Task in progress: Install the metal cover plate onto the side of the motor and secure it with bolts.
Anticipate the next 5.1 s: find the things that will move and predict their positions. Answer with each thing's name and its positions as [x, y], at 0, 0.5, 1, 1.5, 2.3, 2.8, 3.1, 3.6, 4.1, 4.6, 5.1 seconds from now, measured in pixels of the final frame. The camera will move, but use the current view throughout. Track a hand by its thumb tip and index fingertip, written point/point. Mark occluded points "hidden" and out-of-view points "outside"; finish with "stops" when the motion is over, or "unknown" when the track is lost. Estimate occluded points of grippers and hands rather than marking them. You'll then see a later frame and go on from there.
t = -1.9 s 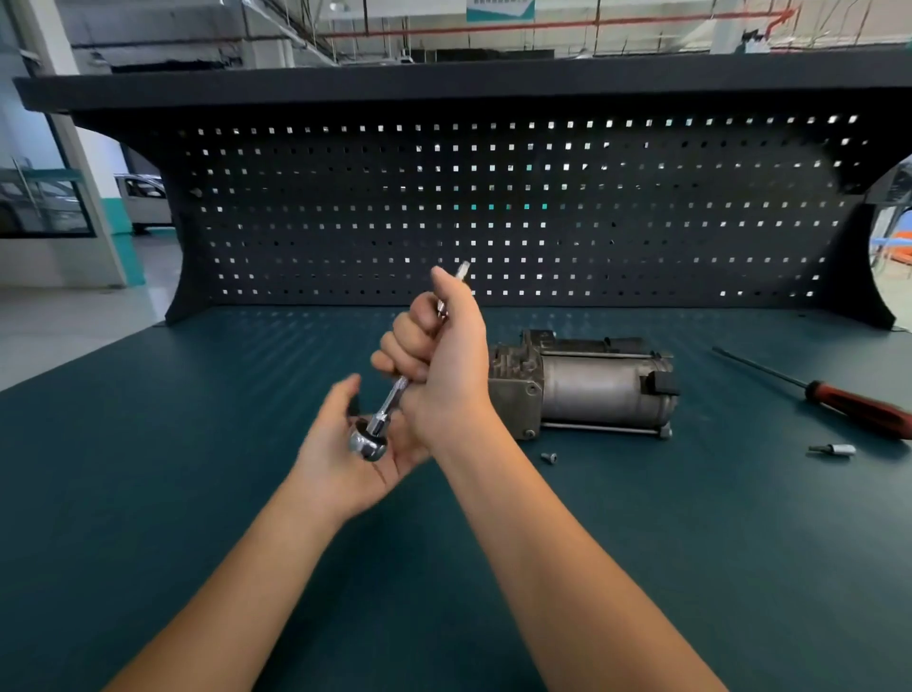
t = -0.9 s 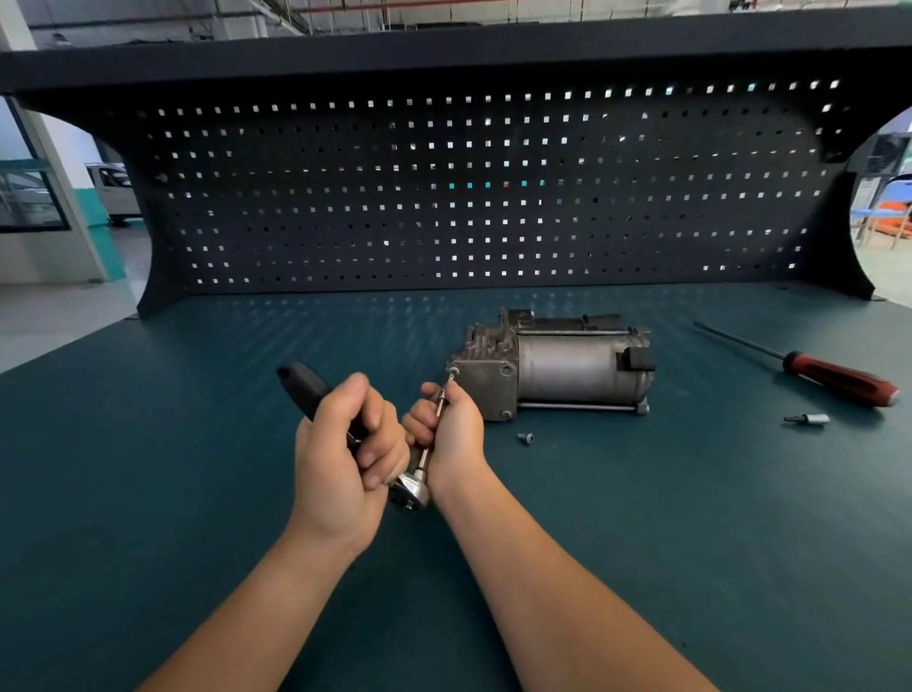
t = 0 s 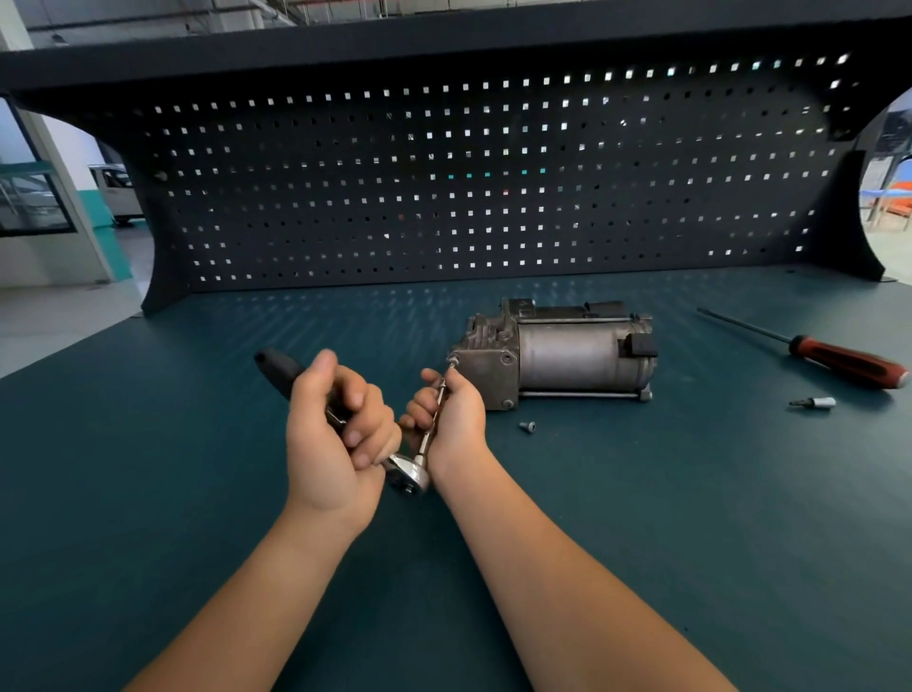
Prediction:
ratchet wrench with black grip and extension bit: [363, 439] [409, 397] [404, 399] [344, 403] [458, 428] [354, 429] [438, 415] [343, 420] [434, 408] [473, 422] [391, 381]
left hand: [330, 344]/[352, 411] [453, 318]/[420, 393] [422, 301]/[418, 380] [266, 349]/[313, 358] [504, 431]/[505, 452] [388, 399]/[391, 395] [449, 432]/[430, 344] [376, 387]/[411, 398] [438, 420]/[434, 428] [466, 424]/[459, 416] [426, 388]/[440, 392]
right hand: [442, 373]/[422, 379] [442, 360]/[414, 368] [444, 371]/[424, 368] [439, 365]/[425, 369] [449, 371]/[441, 375] [454, 352]/[441, 383] unknown

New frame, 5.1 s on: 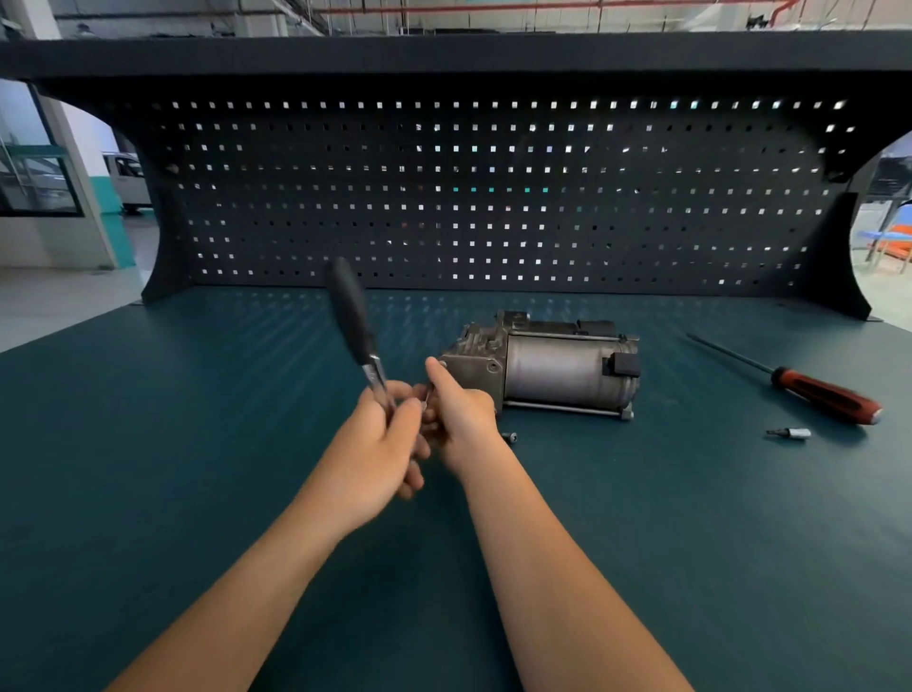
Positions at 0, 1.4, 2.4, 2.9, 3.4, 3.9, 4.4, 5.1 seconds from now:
ratchet wrench with black grip and extension bit: [378, 382] [457, 456] [331, 414] [381, 409] [462, 446] [388, 393] [334, 405] [368, 402]
left hand: [410, 391]/[424, 395] [434, 441]/[442, 381] [387, 399]/[419, 411] [417, 408]/[427, 405] [450, 442]/[438, 384] [411, 400]/[406, 407] [380, 394]/[412, 412] [404, 403]/[414, 429]

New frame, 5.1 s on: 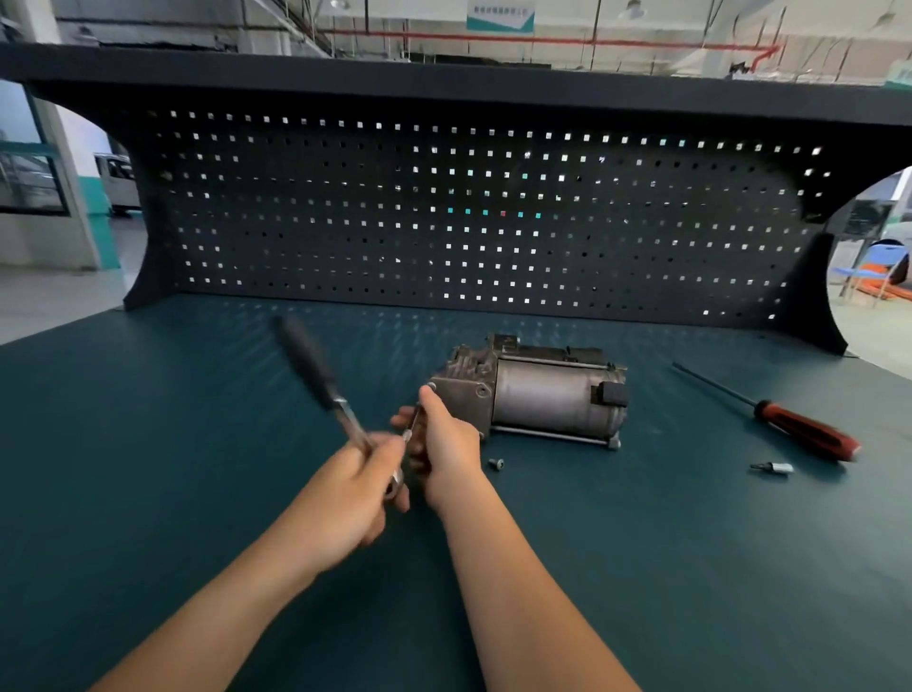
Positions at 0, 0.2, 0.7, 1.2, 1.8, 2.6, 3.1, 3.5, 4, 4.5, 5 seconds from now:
ratchet wrench with black grip and extension bit: [353, 425] [461, 502] [337, 434] [354, 424] [437, 460] [447, 476] [302, 455] [329, 450] [351, 430] [308, 448] [250, 400]
left hand: [391, 428]/[400, 455] [439, 471]/[432, 401] [397, 430]/[422, 462] [401, 434]/[414, 477] [405, 442]/[398, 417] [419, 451]/[412, 431] [370, 426]/[408, 439] [400, 449]/[411, 431] [398, 464]/[432, 415] [385, 457]/[407, 425] [325, 413]/[346, 395]
right hand: [416, 391]/[398, 415] [408, 391]/[398, 416] [414, 389]/[397, 410] [417, 390]/[405, 413] [406, 389]/[392, 413] [418, 394]/[400, 415] [410, 393]/[399, 404] [412, 398]/[397, 409] [418, 401]/[395, 407] [413, 400]/[396, 411] [502, 449]/[504, 453]

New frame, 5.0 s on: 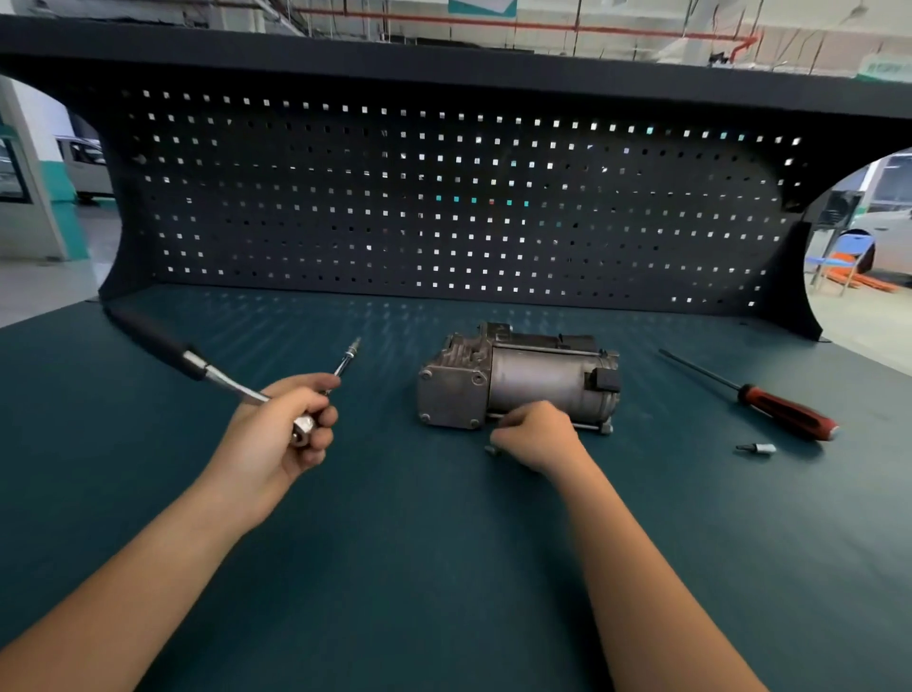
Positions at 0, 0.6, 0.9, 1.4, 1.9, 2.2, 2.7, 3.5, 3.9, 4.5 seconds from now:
ratchet wrench with black grip and extension bit: [245, 391] [273, 425] [272, 427] [277, 430] [289, 430] [308, 443] [352, 457] [369, 454] [356, 453] [381, 409]
small silver bolt: [492, 448] [487, 390] [482, 387] stops
left hand: [322, 403]/[343, 384] [349, 433]/[365, 417] [350, 434]/[365, 419] [356, 439]/[370, 425] [360, 448]/[377, 438] [385, 472]/[396, 475] [420, 469]/[440, 478] [438, 451]/[455, 460] [423, 411]/[439, 424] [437, 444]/[426, 415]
right hand: [498, 436]/[500, 439] [487, 392]/[488, 388] [485, 389]/[485, 385] [477, 374]/[487, 390] [501, 376]/[496, 407] [494, 390]/[475, 408] [465, 401]/[449, 396] [469, 387]/[448, 392] stops

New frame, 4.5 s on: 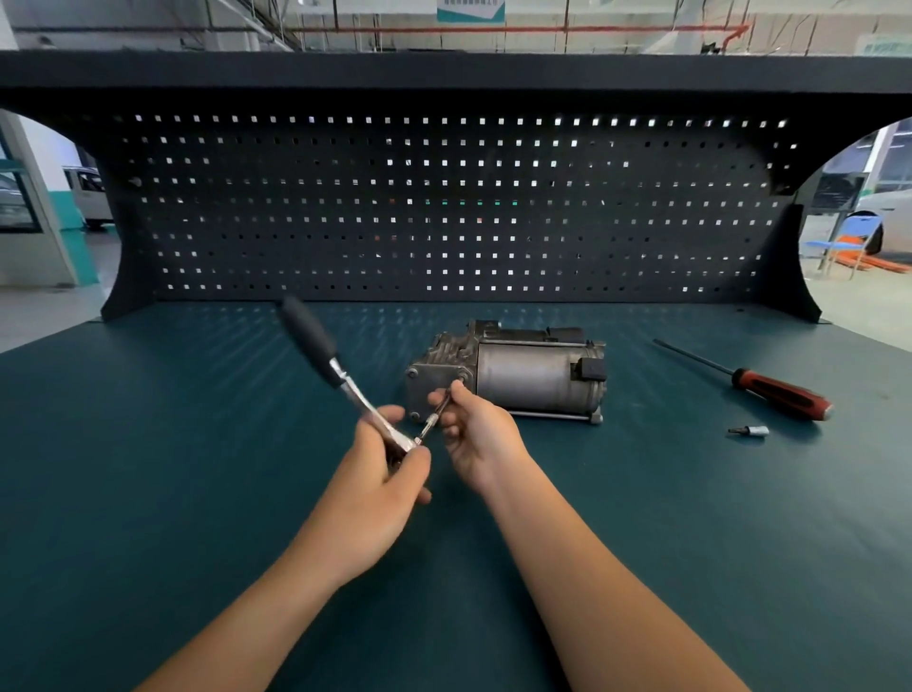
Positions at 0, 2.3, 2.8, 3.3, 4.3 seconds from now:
ratchet wrench with black grip and extension bit: [365, 407] [425, 425] [518, 424] [432, 420] [462, 433]
left hand: [419, 438]/[406, 410] [395, 360]/[412, 376] [567, 427]/[543, 420] [459, 379]/[439, 433] [493, 456]/[441, 491]

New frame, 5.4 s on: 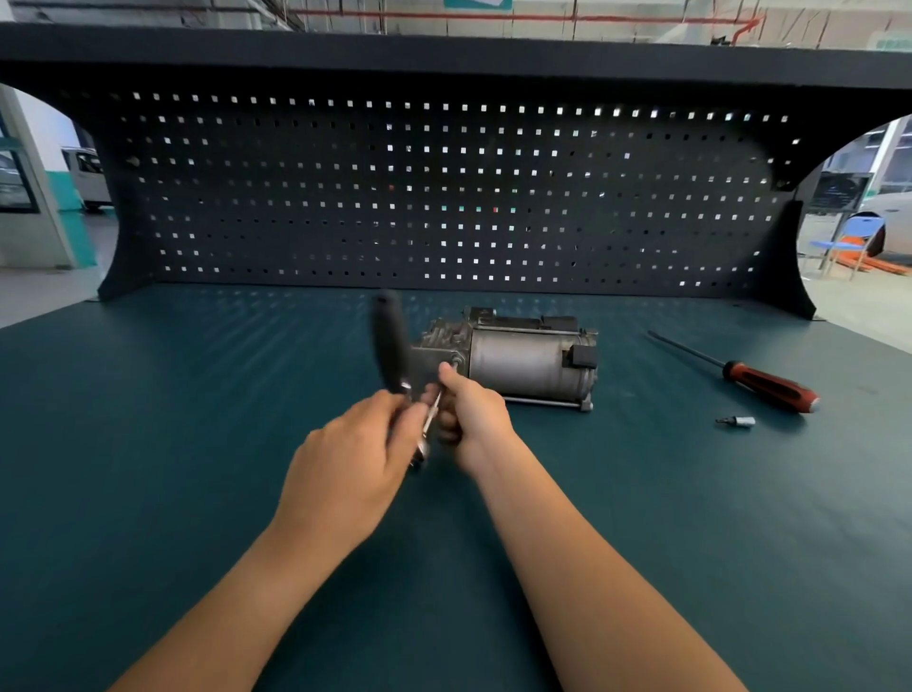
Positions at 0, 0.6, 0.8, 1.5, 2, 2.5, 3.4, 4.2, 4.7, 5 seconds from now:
ratchet wrench with black grip and extension bit: [403, 392] [448, 401] [467, 440] [361, 394] [479, 445] [334, 416] [350, 398] [473, 469] [334, 425] [382, 400]
left hand: [423, 398]/[400, 439] [452, 411]/[437, 404] [459, 433]/[445, 412] [399, 396]/[417, 409] [480, 443]/[458, 416] [379, 398]/[405, 411] [393, 402]/[420, 413] [457, 444]/[447, 402] [394, 405]/[428, 421] [419, 411]/[436, 428]

